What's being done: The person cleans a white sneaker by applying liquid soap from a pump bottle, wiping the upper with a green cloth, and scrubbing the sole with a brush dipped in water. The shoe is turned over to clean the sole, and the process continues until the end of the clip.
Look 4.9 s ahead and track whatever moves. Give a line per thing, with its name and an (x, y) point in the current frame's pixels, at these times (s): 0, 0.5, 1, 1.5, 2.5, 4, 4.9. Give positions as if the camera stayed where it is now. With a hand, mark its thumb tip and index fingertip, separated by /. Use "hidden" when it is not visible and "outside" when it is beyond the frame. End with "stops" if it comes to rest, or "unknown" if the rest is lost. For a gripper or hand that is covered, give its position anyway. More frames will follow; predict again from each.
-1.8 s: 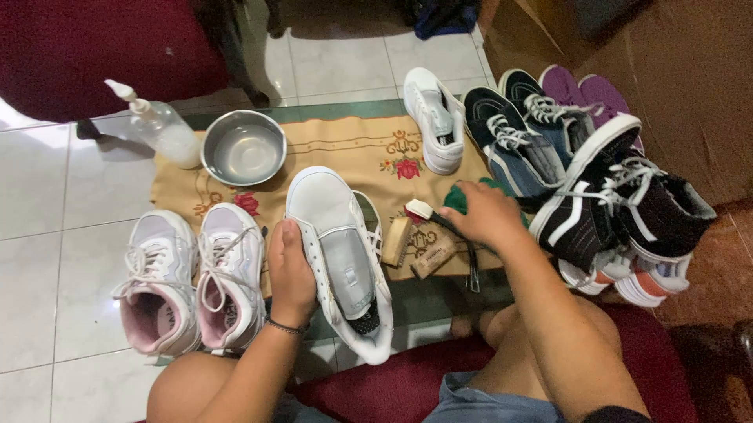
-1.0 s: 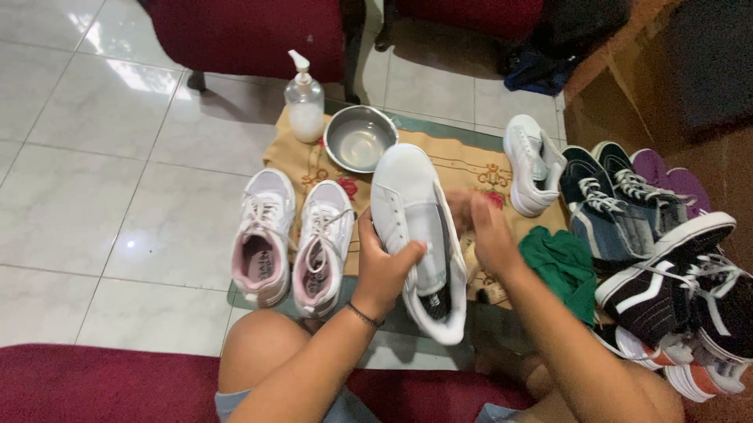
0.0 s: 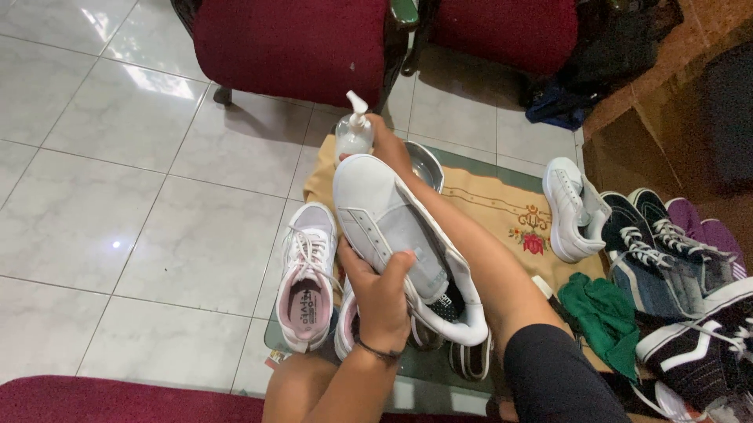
white laceless sneaker: (406, 244) (413, 254) (446, 266) (473, 278) (508, 322) (515, 344) (514, 344)
clear soap pump bottle: (354, 133) (542, 164) (654, 238) outside (617, 332) (590, 315) (596, 314)
left hand: (404, 254)/(356, 219) (410, 251)/(376, 231) (447, 260)/(412, 235) (467, 280)/(444, 242) (506, 316)/(484, 258) (518, 334)/(496, 277) (516, 334)/(496, 279)
right hand: (342, 160)/(363, 117) (555, 173)/(571, 129) (731, 249)/(676, 191) outside (617, 322)/(647, 265) (576, 302)/(589, 281) (582, 303)/(597, 277)

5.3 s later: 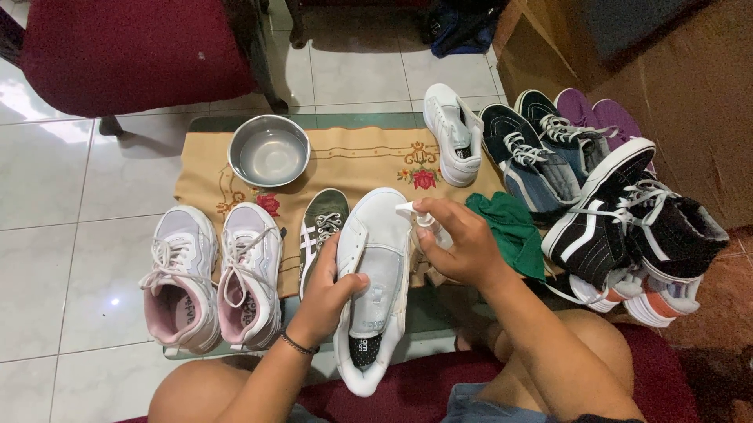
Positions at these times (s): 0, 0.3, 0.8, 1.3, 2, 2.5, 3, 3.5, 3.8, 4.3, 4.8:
white laceless sneaker: (373, 287) (373, 285) (371, 286) (372, 286) (363, 294) (364, 288) (410, 317) (417, 329) (411, 331) (402, 324) (379, 305)
clear soap pump bottle: (432, 235) (433, 235) (430, 235) (432, 235) (435, 220) (442, 195) (422, 188) (379, 177) (378, 177) (369, 171) (399, 165)
left hand: (361, 277)/(351, 227) (359, 277)/(350, 229) (360, 278)/(350, 227) (359, 279)/(350, 229) (352, 253)/(349, 242) (362, 257)/(334, 231) (418, 290)/(389, 252) (438, 309)/(402, 261) (432, 309)/(397, 263) (421, 303)/(388, 254) (385, 285)/(362, 238)
right hand: (418, 229)/(414, 204) (419, 228)/(415, 204) (420, 228)/(412, 200) (420, 229)/(417, 203) (435, 208)/(439, 183) (445, 182)/(455, 167) (423, 178)/(432, 159) (406, 206)/(406, 182) (417, 190)/(423, 167) (370, 195)/(389, 165) (391, 191)/(415, 160)

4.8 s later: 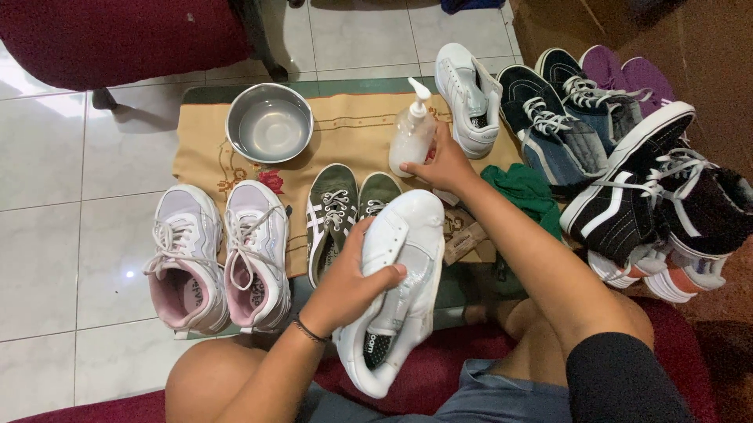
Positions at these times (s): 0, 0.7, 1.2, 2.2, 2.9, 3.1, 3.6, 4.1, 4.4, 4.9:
white laceless sneaker: (394, 289) (354, 265) (356, 272) (384, 292) (413, 306) (403, 307) (417, 308) (409, 296) stops
green cloth: (525, 197) (525, 197) (530, 204) (498, 281) (501, 240) (556, 293) (508, 232) (542, 248) (610, 319) (644, 309)
left hand: (401, 270)/(374, 218) (338, 237)/(327, 197) (340, 243)/(329, 195) (392, 280)/(363, 205) (414, 308)/(402, 227) (408, 298)/(381, 233) (414, 309)/(394, 232) (406, 303)/(378, 222) (397, 297)/(374, 224) (408, 302)/(376, 230)
right hand: (403, 165)/(428, 131) (380, 284)/(400, 229) (489, 221)/(494, 171) (418, 257)/(407, 248) (453, 207)/(443, 198) (427, 246)/(415, 236) (471, 193)/(455, 191) (504, 253)/(470, 233) (436, 276)/(412, 254) (437, 254)/(432, 231)

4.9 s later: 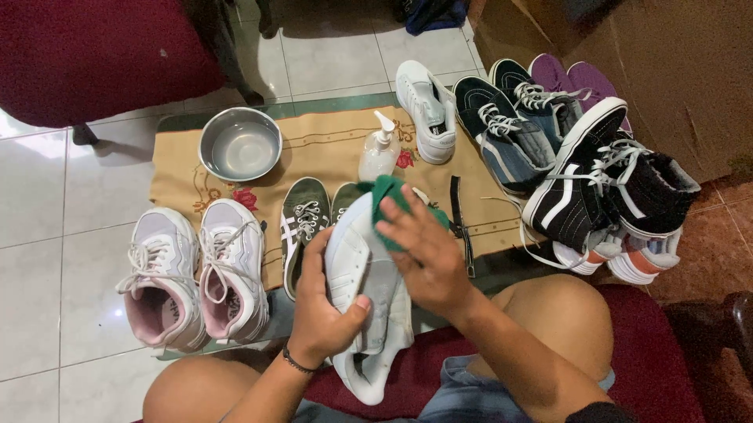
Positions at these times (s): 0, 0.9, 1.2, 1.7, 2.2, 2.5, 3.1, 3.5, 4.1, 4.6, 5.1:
white laceless sneaker: (368, 291) (348, 278) (384, 290) (400, 303) (385, 291) (368, 278) (394, 295) (372, 281) (391, 299) stops
green cloth: (395, 208) (370, 208) (413, 208) (420, 206) (393, 219) (379, 224) (422, 218) (401, 240) (428, 221) (427, 218) (430, 225)
left hand: (364, 294)/(334, 231) (362, 283)/(315, 211) (399, 305)/(355, 233) (371, 277)/(377, 249) (345, 254)/(378, 238) (321, 245)/(347, 225) (372, 257)/(378, 227) (340, 250)/(352, 222) (372, 280)/(379, 238) (383, 279)/(380, 235) (376, 287)/(379, 236)
right hand: (389, 247)/(380, 225) (368, 268)/(357, 230) (412, 216)/(409, 183) (427, 206)/(409, 205) (395, 229)/(384, 200) (380, 240)/(368, 214) (413, 212)/(410, 203) (383, 237)/(381, 230) (418, 216)/(420, 212) (419, 212)/(421, 210) (423, 226)/(419, 216)

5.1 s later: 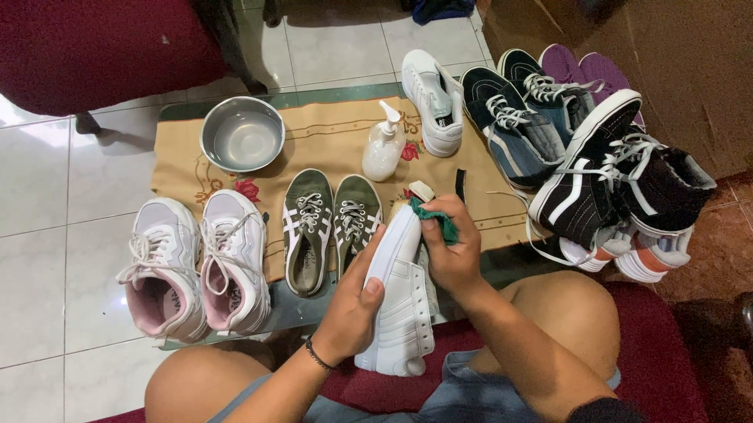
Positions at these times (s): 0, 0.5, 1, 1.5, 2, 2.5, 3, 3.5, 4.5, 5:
white laceless sneaker: (397, 294) (400, 290) (398, 289) (389, 281) (377, 267) (383, 264) (397, 261) (397, 261) (400, 263) (408, 266)
green cloth: (435, 220) (432, 223) (423, 228) (413, 231) (398, 221) (398, 227) (411, 205) (412, 209) (414, 210) (418, 207)
left hand: (379, 282)/(383, 230) (387, 286)/(389, 236) (401, 281)/(378, 229) (387, 265)/(381, 228) (358, 228)/(366, 209) (359, 233)/(371, 225) (381, 243)/(376, 231) (378, 238)/(380, 224) (384, 245)/(383, 226) (386, 241)/(381, 232)
right hand: (428, 220)/(424, 210) (420, 221)/(421, 215) (408, 222)/(411, 216) (396, 230)/(400, 222) (381, 221)/(379, 211) (385, 224)/(385, 220) (400, 202)/(401, 196) (398, 207)/(398, 202) (400, 206)/(403, 202) (405, 201)/(409, 198)

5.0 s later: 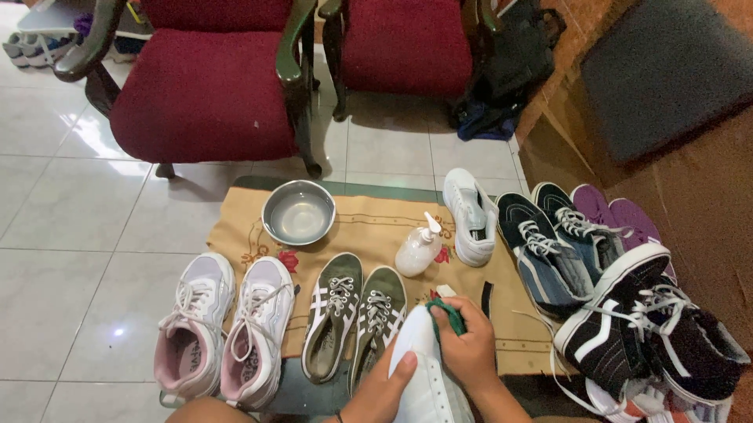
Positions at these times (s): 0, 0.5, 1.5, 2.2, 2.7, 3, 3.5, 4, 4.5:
white laceless sneaker: (427, 376) (413, 367) (426, 389) (418, 397) (409, 378) (398, 353) (415, 374) (408, 375) (383, 351)
green cloth: (447, 317) (437, 326) (450, 319) (438, 329) (438, 333) (473, 315) (484, 311) (480, 312) (464, 317)
left hand: (411, 345)/(405, 331) (396, 340)/(397, 320) (412, 351)/(414, 322) (403, 356)/(405, 326) (389, 330)/(392, 309) (341, 314)/(384, 286) (334, 317)/(399, 296) (331, 316)/(393, 296) (306, 282)/(365, 280)
right hand: (436, 309)/(439, 306) (424, 322)/(428, 316) (436, 311)/(440, 307) (423, 322)/(426, 315) (420, 325)/(426, 321) (493, 288)/(487, 293) (494, 289)/(486, 296) (495, 288)/(488, 304) (488, 288)/(483, 296)

